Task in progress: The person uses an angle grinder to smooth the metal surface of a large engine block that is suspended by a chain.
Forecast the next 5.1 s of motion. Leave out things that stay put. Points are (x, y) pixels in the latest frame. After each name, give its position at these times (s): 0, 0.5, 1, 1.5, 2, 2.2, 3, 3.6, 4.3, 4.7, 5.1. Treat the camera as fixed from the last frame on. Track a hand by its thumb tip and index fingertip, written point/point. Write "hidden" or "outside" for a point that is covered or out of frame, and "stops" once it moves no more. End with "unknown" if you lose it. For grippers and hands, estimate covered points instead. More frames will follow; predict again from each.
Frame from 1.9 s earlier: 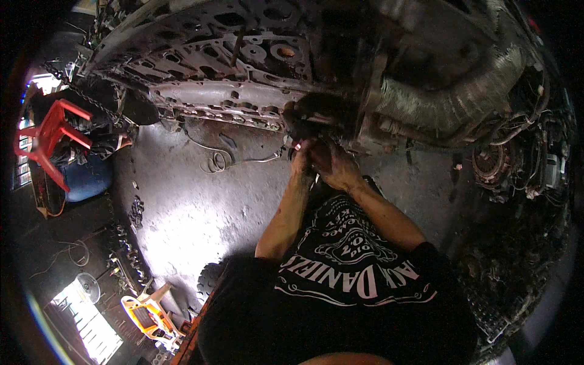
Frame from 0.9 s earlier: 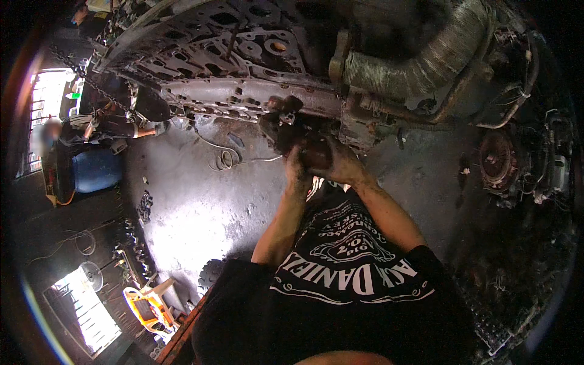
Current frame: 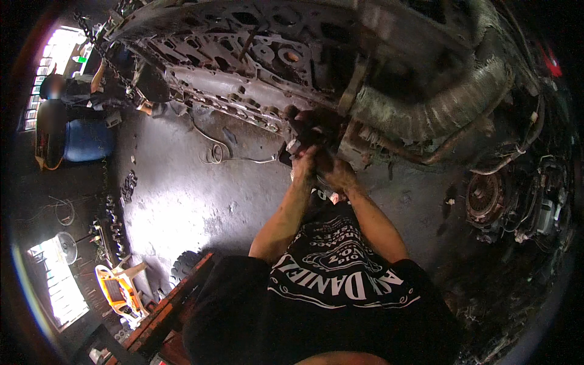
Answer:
red angle grinder: (315, 149) (305, 172) (319, 159) (320, 158) (326, 159) (317, 187) (323, 154) (320, 158) (317, 148) (315, 154) (303, 173)
left hand: (313, 146)/(312, 142) (305, 177)/(302, 170) (327, 165)/(323, 158) (331, 169)/(323, 164) (334, 168)/(327, 164) (326, 190)/(323, 182) (332, 155)/(329, 149) (327, 158)/(326, 153) (324, 144)/(325, 141) (321, 150)/(323, 147) (308, 177)/(311, 173)
right hand: (320, 173)/(325, 154) (309, 201)/(314, 171) (315, 182)/(328, 160) (321, 183)/(325, 165) (327, 184)/(331, 166) (324, 210)/(331, 185) (327, 181)/(334, 161) (319, 179)/(329, 166) (304, 173)/(319, 152) (305, 177)/(320, 161) (299, 205)/(315, 178)

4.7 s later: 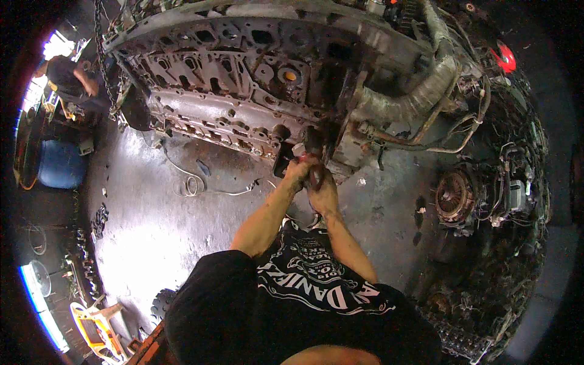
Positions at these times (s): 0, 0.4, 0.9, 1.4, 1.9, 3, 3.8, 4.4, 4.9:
red angle grinder: (312, 161) (302, 179) (289, 144) (282, 142) (289, 193) (250, 255) (219, 248) (123, 207) (110, 193)
left hand: (316, 158)/(315, 157) (306, 182)/(306, 180) (290, 138)/(294, 138) (281, 136)/(286, 132) (293, 197)/(300, 192) (213, 303)/(211, 299) (142, 274)/(145, 272) (106, 255)/(110, 256) (102, 192)/(110, 191)
right hand: (307, 178)/(319, 165) (301, 206)/(314, 181) (293, 164)/(305, 135) (285, 162)/(291, 131) (298, 220)/(311, 192) (265, 271)/(269, 248) (215, 257)/(229, 251) (115, 213)/(128, 215) (104, 203)/(114, 200)

